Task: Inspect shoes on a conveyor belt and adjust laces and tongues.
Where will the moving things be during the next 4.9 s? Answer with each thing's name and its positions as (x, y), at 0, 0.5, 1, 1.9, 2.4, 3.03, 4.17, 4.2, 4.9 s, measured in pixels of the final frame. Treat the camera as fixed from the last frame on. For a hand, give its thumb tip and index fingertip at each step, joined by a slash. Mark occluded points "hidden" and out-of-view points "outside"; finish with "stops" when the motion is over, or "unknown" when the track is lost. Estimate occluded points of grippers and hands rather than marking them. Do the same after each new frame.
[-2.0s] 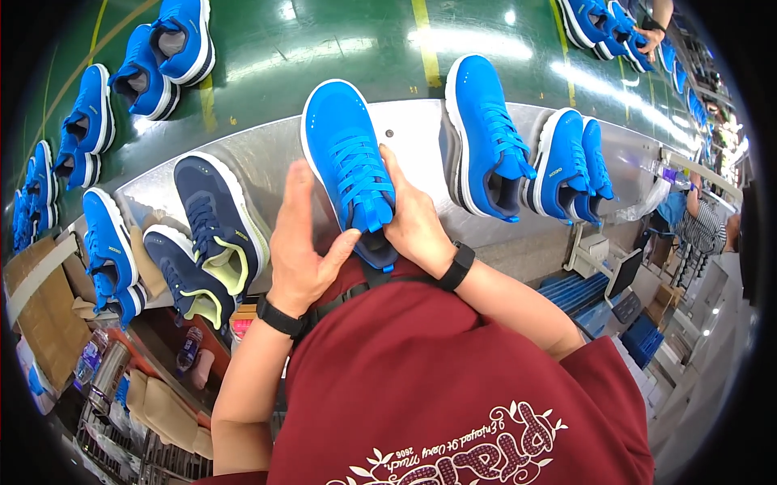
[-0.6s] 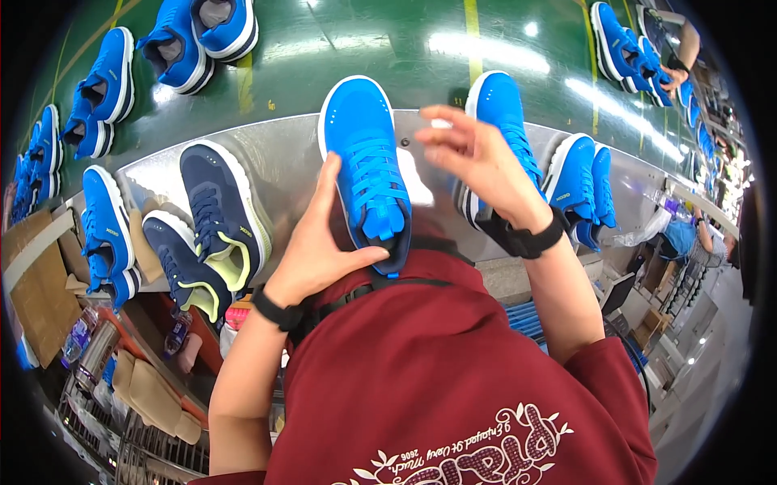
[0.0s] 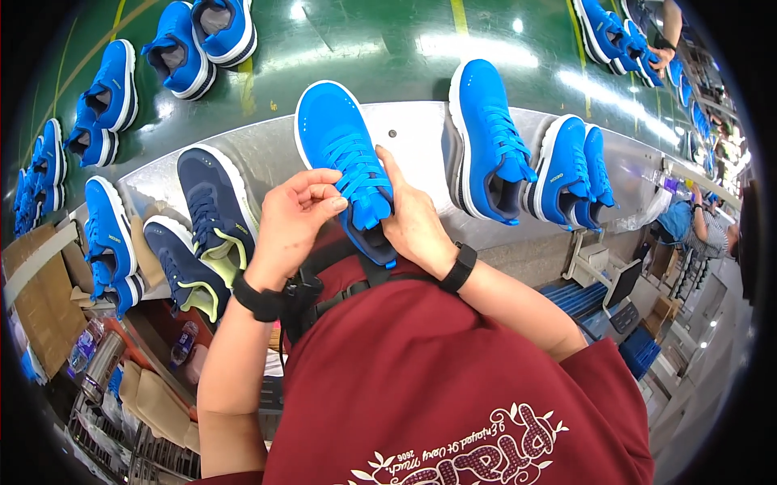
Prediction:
bright blue sneaker with white sole: (345, 170) (347, 166) (340, 167) (401, 208) (503, 151) (591, 153) (605, 168) (606, 168) (588, 160)
bright blue sneaker with white sole: (490, 141) (490, 141) (490, 141) (490, 141) (510, 143) (564, 153) (575, 163) (576, 163) (564, 159)
left hand: (342, 202)/(340, 177) (300, 191)/(294, 163) (364, 228)/(308, 159) (361, 234)/(371, 203) (461, 234)/(475, 194) (528, 225)/(529, 191) (539, 215)/(525, 187) (540, 215)/(525, 187) (525, 211)/(508, 188)
right hand: (384, 208)/(384, 145) (383, 204)/(385, 139) (386, 205)/(382, 143) (447, 241)/(442, 215) (549, 225)/(548, 207) (584, 192)/(593, 174) unknown

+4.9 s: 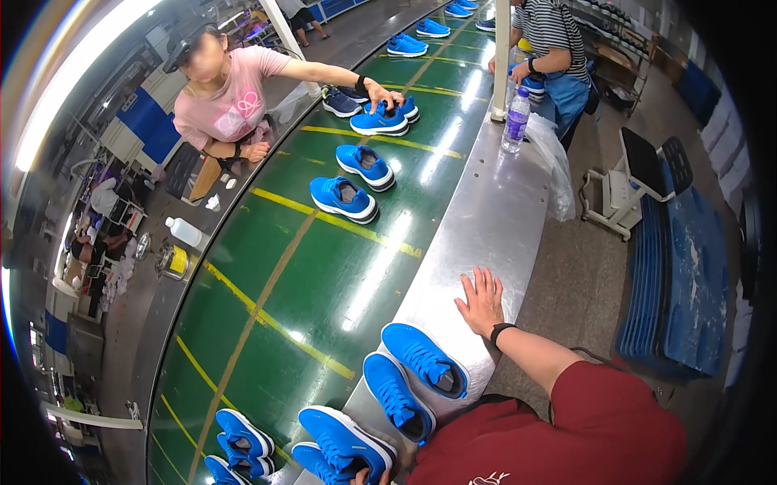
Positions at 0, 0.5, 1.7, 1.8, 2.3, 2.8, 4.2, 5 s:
bright blue sneaker with white sole: (318, 464) (321, 468) (231, 344) (233, 332) (253, 311) stops
bright blue sneaker with white sole: (346, 444) (348, 445) (259, 332) (259, 325) (275, 294) stops
left hand: (387, 463)/(366, 464) (389, 464)/(367, 462) (276, 366)/(256, 360) (271, 354)/(252, 349) (278, 362)/(257, 359) (355, 445)/(349, 443) (386, 417)/(368, 422) (398, 402)/(381, 412)

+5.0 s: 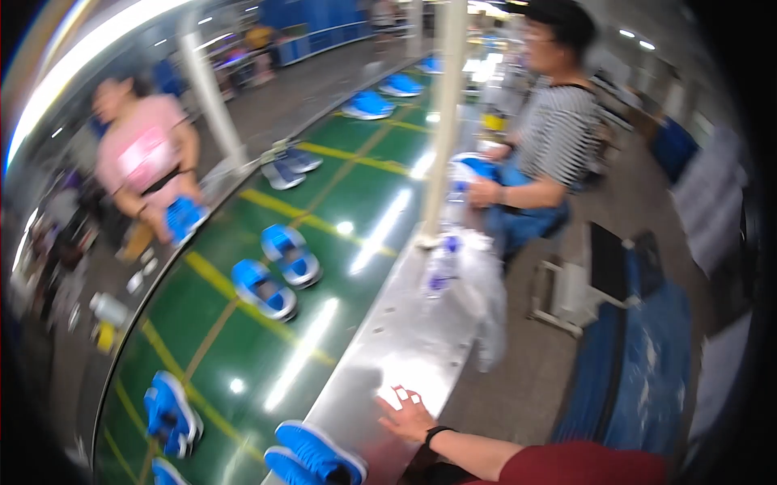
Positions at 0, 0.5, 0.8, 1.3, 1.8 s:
right hand: (382, 422)/(380, 398) (391, 418)/(386, 394) (389, 400)/(384, 380) (386, 409)/(389, 388) (374, 413)/(378, 393)

